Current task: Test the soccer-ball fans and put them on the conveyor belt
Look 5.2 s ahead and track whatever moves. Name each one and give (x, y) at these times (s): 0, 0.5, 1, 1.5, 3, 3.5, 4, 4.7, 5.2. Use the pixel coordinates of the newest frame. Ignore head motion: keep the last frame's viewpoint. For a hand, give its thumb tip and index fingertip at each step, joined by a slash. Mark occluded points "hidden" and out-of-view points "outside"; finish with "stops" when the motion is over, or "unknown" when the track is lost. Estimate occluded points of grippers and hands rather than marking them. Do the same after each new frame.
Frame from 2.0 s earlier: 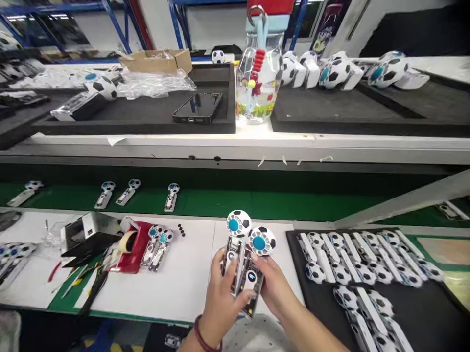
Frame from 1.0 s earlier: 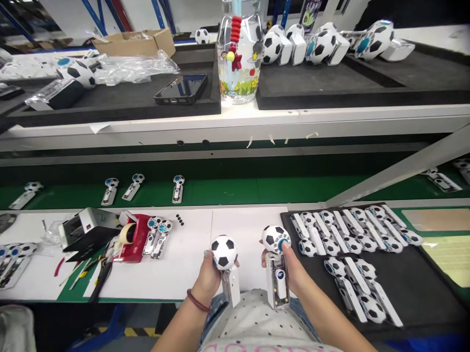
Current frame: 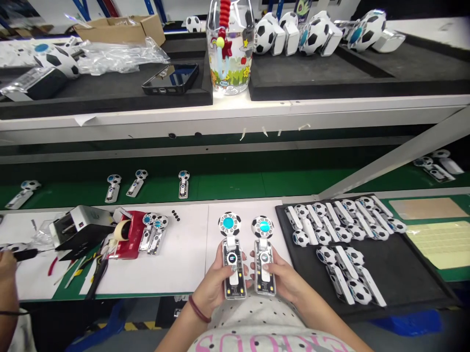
soccer-ball handheld fan: (232, 254) (236, 259) (245, 261) (244, 257) (230, 252) hidden hidden (216, 163) (216, 163)
soccer-ball handheld fan: (264, 255) (268, 257) (274, 256) (275, 257) (289, 253) (293, 240) (295, 233) (272, 166) (272, 166)
soccer-ball handheld fan: (184, 184) (184, 184) (184, 184) (184, 184) (184, 184) (184, 184) (184, 184) (184, 184) (220, 150)
soccer-ball handheld fan: (137, 183) (137, 183) (137, 183) (137, 183) (137, 183) (137, 183) (137, 183) (137, 183) (183, 149)
left hand: (239, 266)/(231, 242) (238, 271)/(227, 240) (240, 274)/(232, 239) (239, 276)/(231, 240) (220, 262)/(223, 241) unknown
right hand: (263, 266)/(259, 246) (266, 271)/(262, 242) (271, 268)/(267, 238) (272, 272)/(268, 239) (294, 273)/(280, 236) unknown

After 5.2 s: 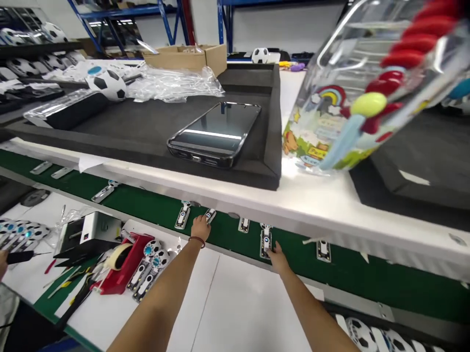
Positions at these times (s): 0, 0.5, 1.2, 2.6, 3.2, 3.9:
soccer-ball handheld fan: (266, 241) (256, 234) hidden hidden hidden hidden
soccer-ball handheld fan: (209, 215) (204, 256) hidden hidden hidden hidden
right hand: (268, 246)/(271, 243) (265, 244)/(267, 246) outside unknown

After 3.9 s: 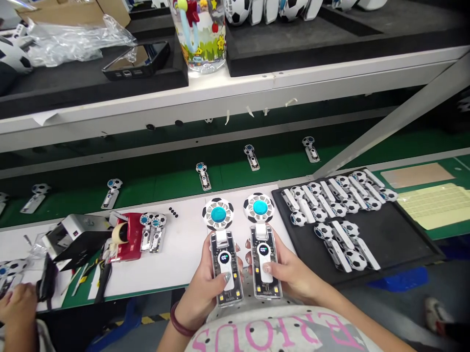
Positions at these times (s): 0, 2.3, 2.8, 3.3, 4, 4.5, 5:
soccer-ball handheld fan: (263, 245) hidden (249, 149) (311, 127) stops
soccer-ball handheld fan: (222, 251) (153, 210) (205, 188) (226, 153) stops
soccer-ball handheld fan: (203, 176) (203, 176) (203, 176) (203, 176) (218, 137) (205, 95) (219, 115)
soccer-ball handheld fan: (112, 193) (112, 193) (112, 193) (112, 193) (112, 193) (133, 148) (164, 84)
left hand: (232, 270)/(219, 230) (166, 220)/(169, 215) (208, 196)/(206, 195) (224, 237)/(223, 240) (186, 202)/(186, 201) unknown

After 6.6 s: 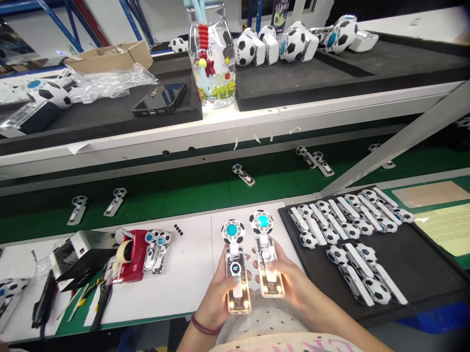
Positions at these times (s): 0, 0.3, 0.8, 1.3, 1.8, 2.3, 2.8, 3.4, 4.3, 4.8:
soccer-ball handheld fan: (267, 253) (263, 250) (268, 256) (269, 257) (260, 260) (260, 258) (256, 265) (257, 263) hidden hidden
soccer-ball handheld fan: (236, 266) (233, 263) (233, 264) (233, 266) (231, 268) (231, 266) (229, 269) (228, 269) (218, 266) (209, 265)
left hand: (242, 275)/(230, 244) (240, 273)/(227, 242) (237, 275)/(223, 243) (237, 281)/(224, 244) (237, 286)/(224, 244) (237, 283)/(223, 243) (230, 279)/(221, 244) (235, 286)/(218, 245) (231, 285)/(214, 241) (227, 284)/(211, 239)
right hand: (267, 265)/(261, 241) (266, 267)/(261, 238) (267, 269)/(263, 238) (272, 278)/(264, 239) (273, 280)/(265, 240) (272, 279)/(265, 239) stops

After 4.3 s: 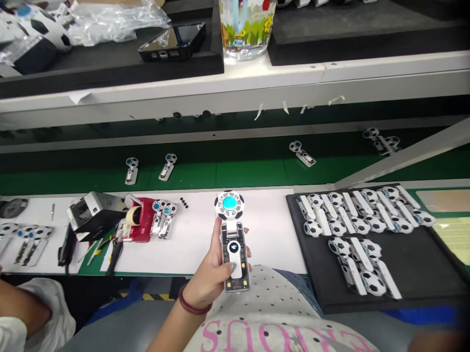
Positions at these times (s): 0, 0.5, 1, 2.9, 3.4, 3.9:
soccer-ball handheld fan: hidden hidden (268, 234) (280, 163) stops
soccer-ball handheld fan: (234, 241) (233, 239) (232, 230) (251, 217) (251, 219) (256, 223)
left hand: (238, 259)/(222, 216) (235, 258)/(219, 214) (233, 246)/(218, 207) (235, 215)/(234, 191) (246, 228)/(236, 193) (253, 231)/(242, 204)

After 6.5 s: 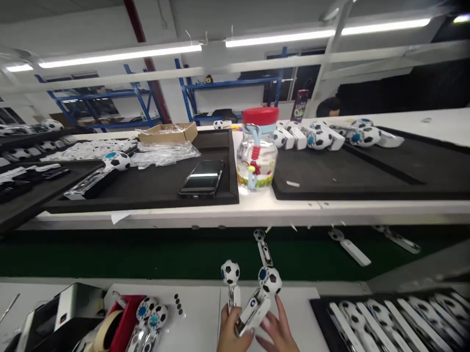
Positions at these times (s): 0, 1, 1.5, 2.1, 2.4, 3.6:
soccer-ball handheld fan: (232, 288) outside outside outside outside hidden
soccer-ball handheld fan: (259, 298) outside outside outside outside outside
left hand: (246, 328)/(245, 314) outside outside outside outside unknown

